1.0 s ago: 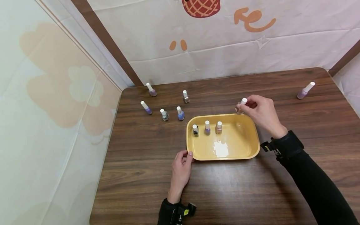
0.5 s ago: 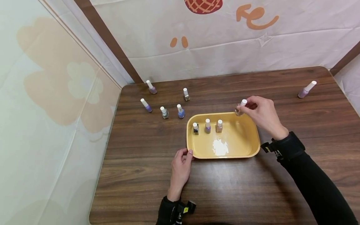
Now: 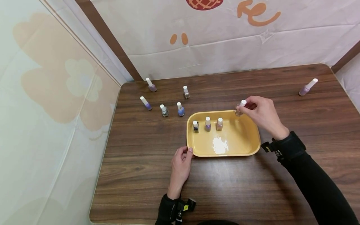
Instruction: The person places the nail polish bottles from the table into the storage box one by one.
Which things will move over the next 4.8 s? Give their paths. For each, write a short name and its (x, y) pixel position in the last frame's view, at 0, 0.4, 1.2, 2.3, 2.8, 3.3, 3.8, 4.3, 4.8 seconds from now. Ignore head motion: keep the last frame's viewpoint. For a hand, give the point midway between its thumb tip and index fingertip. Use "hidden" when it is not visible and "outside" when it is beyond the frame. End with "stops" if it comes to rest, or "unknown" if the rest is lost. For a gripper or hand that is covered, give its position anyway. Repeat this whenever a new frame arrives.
brown glitter nail polish bottle: (241, 108) (239, 112) (237, 117) (233, 122) stops
right hand: (233, 108) (232, 112) (230, 118) (226, 121) stops

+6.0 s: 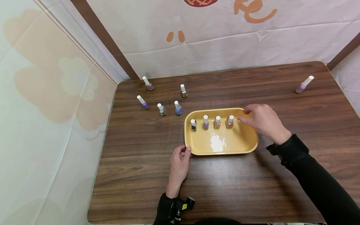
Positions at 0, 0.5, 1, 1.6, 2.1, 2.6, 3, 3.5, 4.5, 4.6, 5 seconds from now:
right hand: (234, 116) (256, 99) (281, 91) (293, 87) (294, 86) (294, 84) (295, 85) (296, 84) (296, 85) (296, 84) (295, 82)

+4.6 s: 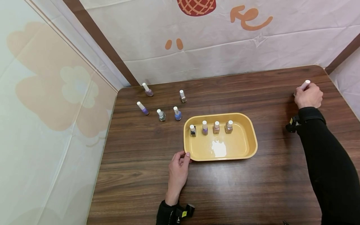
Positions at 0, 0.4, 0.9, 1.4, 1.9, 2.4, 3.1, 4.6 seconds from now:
tall mauve nail polish bottle: (301, 88) (300, 86) (300, 85) (295, 84) (288, 84) (284, 85) (276, 86) (264, 95)
right hand: (294, 89) (293, 87) (292, 84) (287, 83) (281, 83) (276, 84) (268, 87) (255, 95)

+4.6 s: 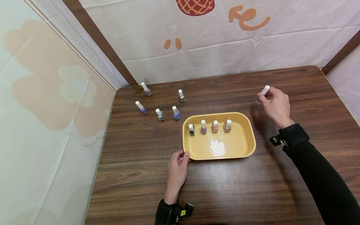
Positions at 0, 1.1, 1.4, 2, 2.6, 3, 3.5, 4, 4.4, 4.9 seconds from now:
tall mauve nail polish bottle: (262, 94) (260, 99) (258, 101) (255, 104) (252, 107) (250, 108) (248, 110) (247, 112) (245, 115) (244, 117)
right hand: (253, 95) (250, 100) (249, 101) (245, 104) (242, 107) (240, 109) (237, 111) (236, 114) (235, 117) (235, 118)

